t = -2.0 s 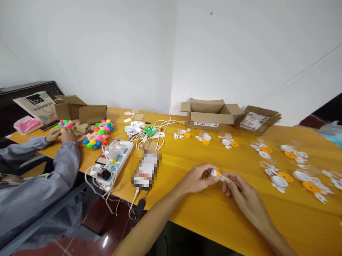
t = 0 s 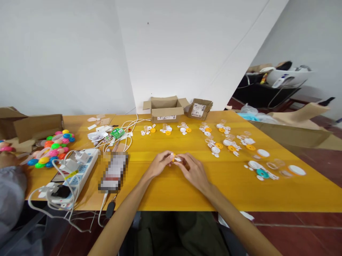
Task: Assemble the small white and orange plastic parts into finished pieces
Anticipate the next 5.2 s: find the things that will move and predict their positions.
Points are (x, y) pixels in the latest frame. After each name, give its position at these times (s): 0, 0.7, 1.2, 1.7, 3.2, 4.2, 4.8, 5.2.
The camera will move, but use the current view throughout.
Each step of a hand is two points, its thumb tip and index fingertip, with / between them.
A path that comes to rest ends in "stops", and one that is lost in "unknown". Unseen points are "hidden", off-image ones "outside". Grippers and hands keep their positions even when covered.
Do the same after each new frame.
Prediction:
orange and white plastic assembly: (174, 156) (175, 156) (173, 156) (170, 157) (167, 155) (168, 155) (178, 158) (218, 164)
clear plastic cup: (178, 159) (179, 158) (179, 157) (177, 160) (177, 160) (176, 158) (182, 160) (220, 166)
left hand: (175, 155)/(176, 160) (177, 159)/(178, 156) (176, 159)/(176, 154) (177, 160)/(177, 156) (176, 157)/(178, 153) (173, 152)/(177, 153) (176, 158)/(177, 156) (177, 158)/(177, 158)
right hand: (176, 161)/(175, 160) (178, 156)/(182, 167) (176, 158)/(176, 159) (175, 162)/(176, 162) (172, 162)/(175, 159) (171, 160)/(174, 157) (176, 162)/(178, 161) (211, 166)/(212, 166)

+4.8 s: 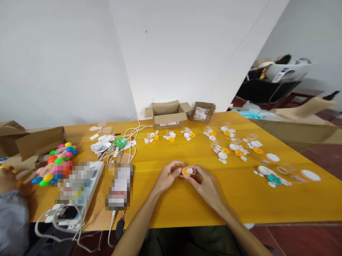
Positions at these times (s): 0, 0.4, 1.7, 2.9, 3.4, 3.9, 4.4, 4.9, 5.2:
orange and white plastic assembly: (187, 171) (225, 176) (294, 154) (299, 160) stops
clear plastic cup: (191, 171) (232, 176) (293, 157) (296, 164) stops
white plastic disc: (222, 156) (222, 156) (222, 156) hidden hidden (180, 161) (174, 163) stops
orange plastic disc: (226, 151) (226, 151) (226, 151) hidden hidden (186, 156) stops
small white plastic gear: (224, 161) (224, 161) (224, 161) (211, 163) (187, 168) stops
left hand: (184, 169)/(185, 166) (185, 169)/(185, 168) (187, 170)/(187, 172) (183, 165)/(183, 165) (171, 159)/(170, 154) (182, 171)/(187, 165) (174, 168)/(177, 166) (175, 168)/(177, 169) (175, 169)/(175, 162)
right hand: (185, 173)/(186, 171) (222, 177)/(222, 175) (281, 155)/(287, 155) (194, 148)/(194, 145) (172, 150)/(168, 146) (185, 153)/(180, 151) (187, 160)/(184, 160) (189, 168)/(187, 170) (190, 164)/(187, 166)

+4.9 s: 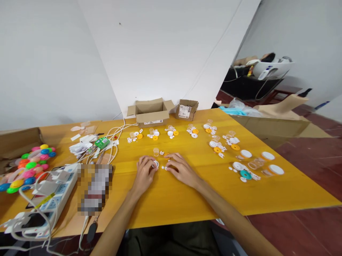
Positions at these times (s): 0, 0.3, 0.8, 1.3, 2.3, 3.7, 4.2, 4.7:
white plastic disc: (156, 164) (155, 164) (155, 164) (137, 156) (143, 159) stops
orange plastic disc: (167, 155) (167, 156) (167, 156) (167, 156) (167, 157) (165, 163) (167, 165) (167, 167)
small white plastic gear: (166, 168) (167, 168) (168, 168) (171, 161) (167, 165) hidden hidden hidden
left hand: (155, 168)/(156, 169) (155, 169)/(155, 162) (154, 168)/(154, 163) (139, 158)/(135, 155) (143, 161)/(142, 157) (141, 162)/(145, 159) stops
right hand: (167, 167)/(165, 170) (168, 164)/(166, 166) (168, 165)/(167, 169) (172, 159)/(171, 163) (173, 160)/(164, 159) (169, 166)/(164, 167) stops

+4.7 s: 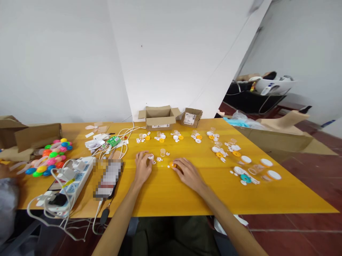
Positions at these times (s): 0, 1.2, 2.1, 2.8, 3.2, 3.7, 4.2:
left hand: (151, 160)/(154, 157) (164, 170)/(169, 168) (149, 162)/(156, 156) (158, 166)/(163, 163) (166, 166)/(170, 163) (172, 174)/(172, 169) (172, 172)/(172, 170)
right hand: (175, 167)/(171, 166) (174, 168)/(169, 166) (180, 166)/(171, 164) (179, 160)/(173, 158) (175, 155)/(171, 158) (176, 160)/(175, 164) (173, 167)/(172, 170)

